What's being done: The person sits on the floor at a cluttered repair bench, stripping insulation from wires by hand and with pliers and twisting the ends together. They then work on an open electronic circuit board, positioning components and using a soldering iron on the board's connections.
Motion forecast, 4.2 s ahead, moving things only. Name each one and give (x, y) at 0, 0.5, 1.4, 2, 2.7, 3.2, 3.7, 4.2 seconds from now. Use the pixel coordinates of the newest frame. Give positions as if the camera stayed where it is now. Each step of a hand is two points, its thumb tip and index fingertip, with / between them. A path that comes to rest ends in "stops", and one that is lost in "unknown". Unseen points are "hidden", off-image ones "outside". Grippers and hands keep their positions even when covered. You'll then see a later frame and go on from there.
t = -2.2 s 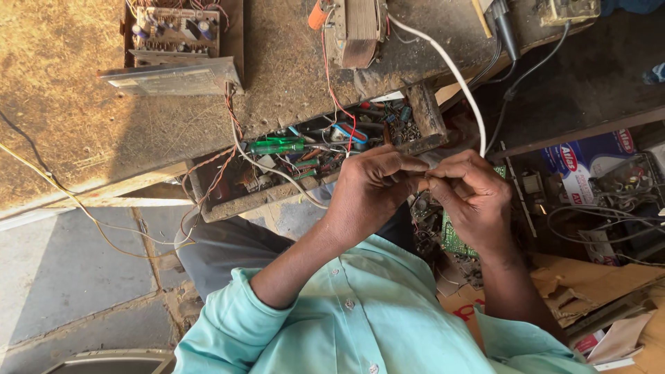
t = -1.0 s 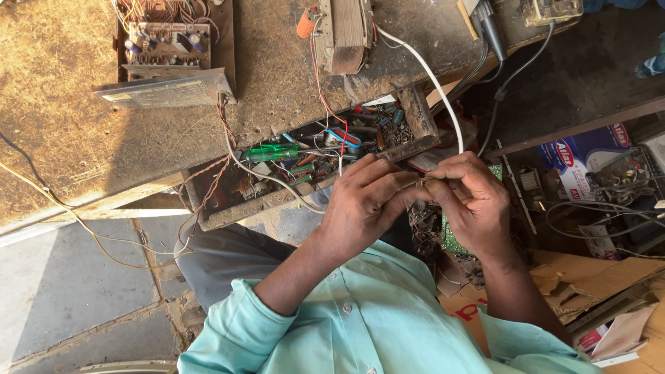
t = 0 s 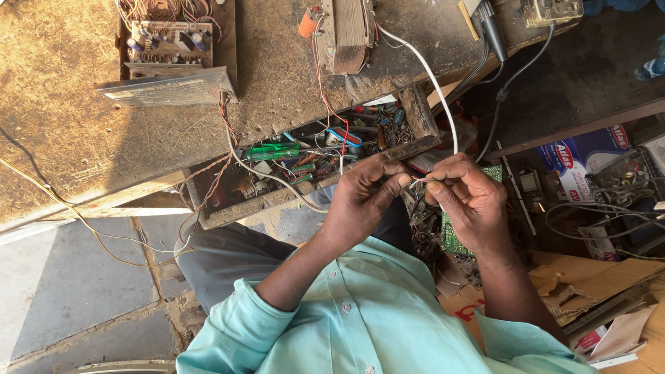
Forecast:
white power cable: (441, 96) (443, 95) (453, 85) (505, 78) (484, 76) stops
left hand: (408, 181)/(405, 177) (407, 183)/(402, 169) (402, 203)/(405, 178) (130, 197)/(104, 193) (134, 238)/(93, 232) (77, 256)/(45, 261) (96, 261)/(67, 266) (123, 262)/(96, 268)
right hand: (431, 186)/(432, 181) (431, 181)/(435, 174) (451, 173)/(454, 167) outside outside outside outside outside

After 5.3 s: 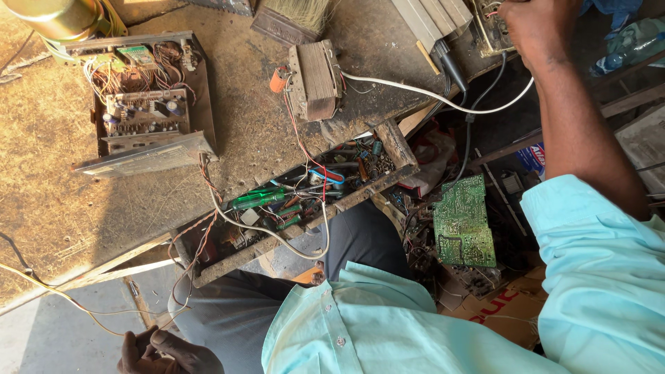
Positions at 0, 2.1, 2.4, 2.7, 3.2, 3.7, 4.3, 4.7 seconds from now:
white power cable: (457, 107) hidden hidden hidden (458, 108) (404, 103) stops
left hand: (155, 334)/(129, 340) (170, 316)/(155, 319) (174, 315)/(158, 317) (177, 312)/(163, 315) (178, 312)/(161, 314) (184, 322)/(145, 329) (185, 291)/(124, 298) (129, 158)/(104, 133)

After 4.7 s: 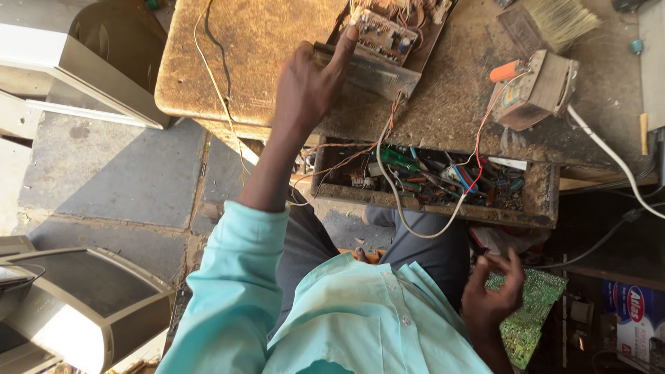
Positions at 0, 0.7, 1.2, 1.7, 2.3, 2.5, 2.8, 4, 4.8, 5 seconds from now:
open metal amplifier chassis with circuit boards: (384, 33) (375, 31) (377, 28) (373, 55) (371, 57) (373, 55) (373, 47) (378, 57) (374, 58) (369, 59)
left hand: (338, 63)/(338, 33) (330, 64)/(314, 66) (321, 76)/(306, 48) (315, 83)/(300, 44) (317, 85)/(301, 47) (316, 86)/(298, 49) (316, 88)/(299, 58) (323, 64)/(310, 68) stops
right hand: (484, 256)/(512, 249) (510, 198)/(546, 184) (445, 30)/outside (437, 86)/(443, 52) (437, 91)/(443, 57) (443, 76)/(450, 36) (454, 29)/outside (414, 12)/(418, 13) (411, 15)/(421, 20) unknown

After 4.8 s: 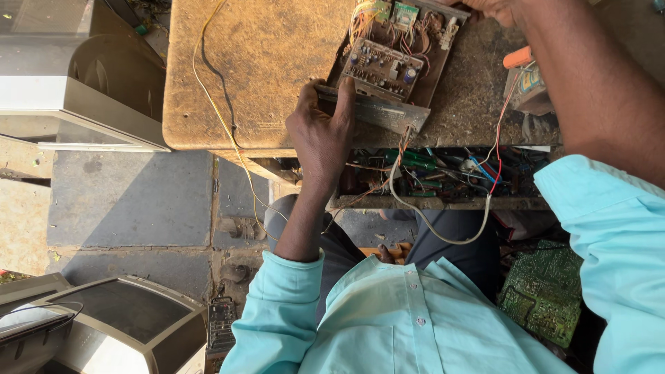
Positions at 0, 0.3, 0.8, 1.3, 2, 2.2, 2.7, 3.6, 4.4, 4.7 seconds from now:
small green-handled screwdriver: hidden hidden hidden hidden (481, 182) (480, 184) (521, 189) (465, 22) outside outside
left hand: (349, 83)/(334, 86) (347, 82)/(333, 86) (345, 85)/(331, 88) (343, 80)/(327, 86) (353, 82)/(339, 93) (344, 76)/(334, 89) (308, 51)/(303, 73) (303, 41)/(284, 42) (294, 39)/(278, 38) (295, 40)/(280, 39)

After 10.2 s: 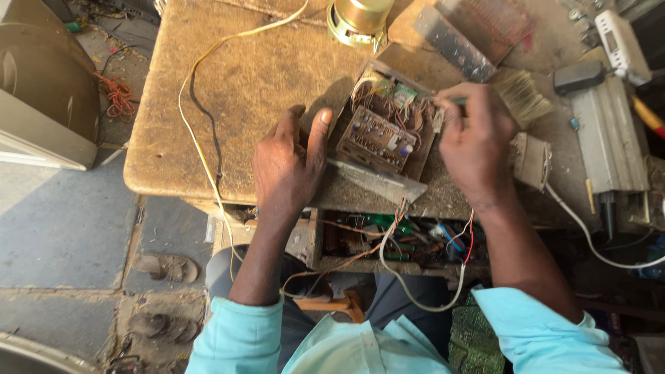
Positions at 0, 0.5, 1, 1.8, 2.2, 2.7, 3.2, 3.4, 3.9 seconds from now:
small green-handled screwdriver: (449, 101) (550, 283) hidden hidden hidden hidden hidden hidden hidden
thin yellow speaker wire: (180, 102) (180, 102) (180, 102) (246, 218) (248, 215) (252, 215) (255, 220) (255, 218) (252, 227)
twisted orange and brown wire: (351, 260) (351, 260) (351, 260) (369, 258) (375, 265) stops
left hand: (328, 116)/(304, 111) (327, 126)/(311, 127) (337, 181)/(315, 171) (328, 345)/(326, 314) (329, 338)/(326, 321) (338, 334)/(319, 330) (305, 339)/(303, 312) (304, 340)/(308, 311) (312, 344)/(313, 329)
right hand: (452, 100)/(461, 92) (546, 280)/(565, 277) (528, 282)/(526, 268) (346, 326)/(336, 301) (343, 322)/(336, 311) (341, 321)/(342, 315) (336, 322)/(339, 313) (332, 324)/(334, 311) (325, 336)/(318, 323)

